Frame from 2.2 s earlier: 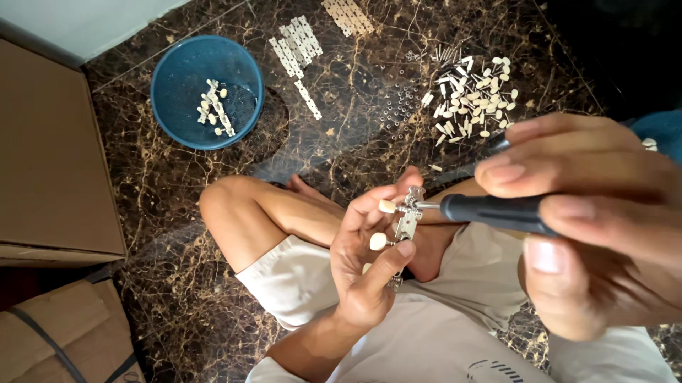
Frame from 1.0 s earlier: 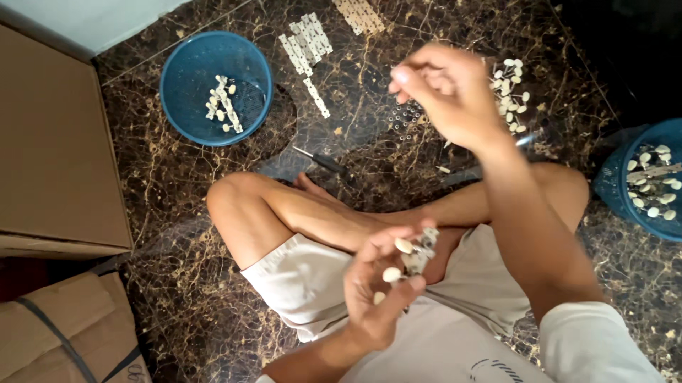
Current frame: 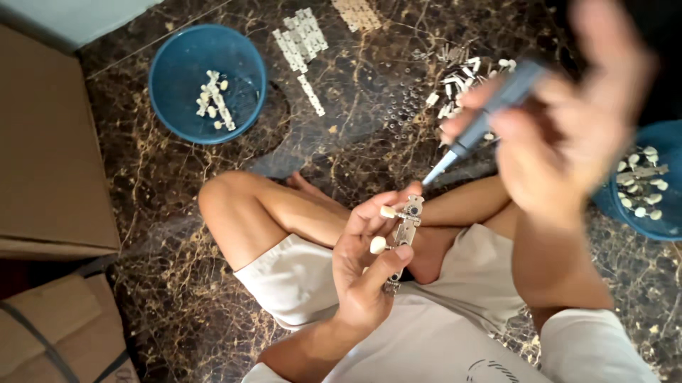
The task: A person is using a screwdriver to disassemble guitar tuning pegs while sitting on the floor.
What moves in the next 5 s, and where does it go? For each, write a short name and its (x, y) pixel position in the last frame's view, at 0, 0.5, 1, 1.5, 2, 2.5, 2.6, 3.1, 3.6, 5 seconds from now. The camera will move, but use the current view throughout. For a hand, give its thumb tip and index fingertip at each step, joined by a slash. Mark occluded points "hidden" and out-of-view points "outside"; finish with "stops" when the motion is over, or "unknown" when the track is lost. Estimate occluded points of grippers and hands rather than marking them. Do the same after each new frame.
black-handled screwdriver: (487, 117) (595, 227) (553, 207) (518, 234) (523, 230) (513, 215) (518, 211) (501, 205) (435, 124) (408, 185)
metal guitar tuner plate with cream knobs: (404, 238) (430, 244) (424, 241) (422, 237) (421, 235) (419, 234) (420, 234) (415, 231) (406, 229) (399, 240)
tuning peg with cream knob: (390, 213) (412, 217) (407, 215) (408, 208) (407, 205) (403, 204) (405, 205) (399, 202) (390, 201) (404, 213)
left hand: (409, 249)/(395, 198) (434, 258)/(419, 199) (428, 254)/(414, 198) (429, 243)/(415, 194) (427, 243)/(411, 192) (423, 241)/(405, 200) (424, 241)/(408, 194) (418, 238)/(399, 201) (410, 238)/(391, 190) (401, 248)/(410, 202)
right hand: (493, 113)/(545, 41) (593, 228)/(552, 201) (552, 210)/(538, 186) (516, 287)/(588, 260) (530, 263)/(604, 241) (513, 238)/(590, 215) (534, 224)/(589, 202) (505, 225)/(552, 188) (424, 136)/(418, 123) (433, 224)/(438, 215)

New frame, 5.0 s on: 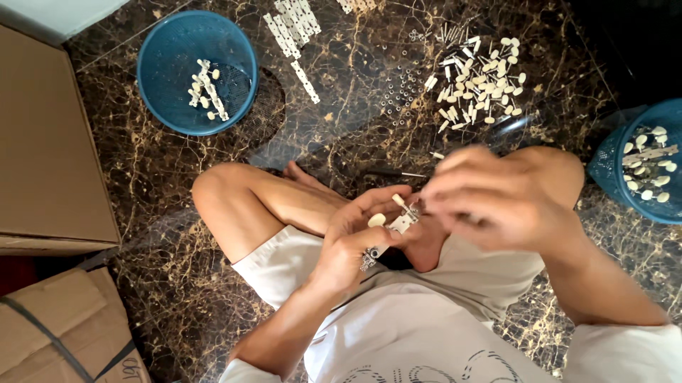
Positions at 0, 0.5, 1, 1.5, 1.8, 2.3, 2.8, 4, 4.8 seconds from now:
black-handled screwdriver: (391, 172) (391, 172) (391, 172) (391, 172) (391, 172) (391, 172) (391, 172) (391, 172) (415, 121)
metal guitar tuner plate with cream knobs: (394, 229) (357, 216) (400, 192) (377, 193) (385, 192) (393, 203) (374, 191) (354, 177) (365, 206)
tuning peg with cream knob: (400, 201) (351, 186) (397, 167) (371, 164) (379, 163) (394, 165) hidden (480, 104) hidden
left hand: (397, 236)/(406, 189) (361, 219)/(359, 172) (404, 194)/(397, 157) (375, 188)/(375, 154) (383, 188)/(381, 153) (399, 189)/(382, 155) (385, 182)/(372, 153) (351, 180)/(346, 164) (346, 170)/(373, 155)
right hand: (428, 213)/(433, 203) (413, 119)/(414, 118) (403, 134)/(392, 154) (471, 119)/(482, 124) (464, 127)/(476, 124) (402, 161)/(399, 142) (380, 161)/(376, 156) (474, 102)/(482, 97) (414, 140)/(422, 92)

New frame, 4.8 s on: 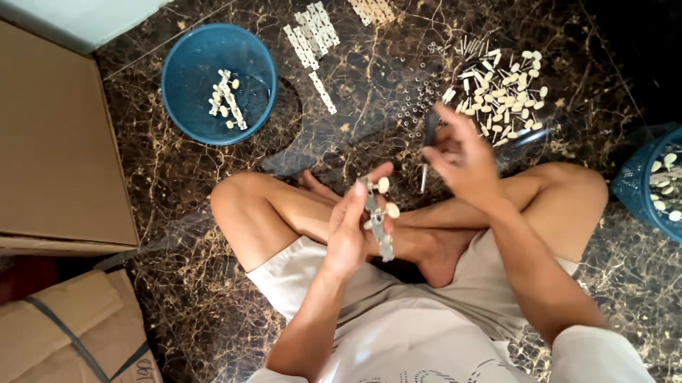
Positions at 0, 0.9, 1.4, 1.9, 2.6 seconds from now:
metal guitar tuner plate with cream knobs: (376, 219) (424, 295) (438, 319) (466, 311) (445, 235)
left hand: (358, 184)/(386, 169) (404, 225)/(466, 218) (418, 243)/(483, 228) (453, 233)/(511, 234) (444, 133)/(514, 134)
right hand: (427, 154)/(437, 107) (564, 303)/outside (610, 311)/(616, 257) unknown

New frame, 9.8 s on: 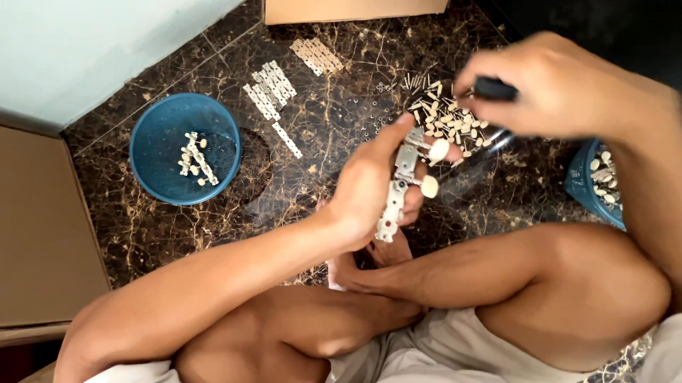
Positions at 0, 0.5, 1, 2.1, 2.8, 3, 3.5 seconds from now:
black-handled screwdriver: (492, 89) (440, 108) (413, 118) (475, 158) (510, 125) (545, 64) (463, 204)
metal guitar tuner plate with cream knobs: (400, 186) (385, 171) (363, 172) (381, 173) (390, 173) (397, 177) (426, 207)
left hand: (407, 117)/(458, 157) (382, 96)/(431, 139) (348, 103)/(407, 133) (377, 108)/(414, 118) (394, 117)/(416, 128) (394, 119)/(430, 120) (421, 141)/(459, 147)
right hand: (467, 113)/(457, 103) (421, 160)/(419, 155) (394, 123)/(403, 131) (439, 130)/(446, 144) (501, 79)/(502, 95) (656, 8)/(648, 43) (670, 122)/(629, 222)

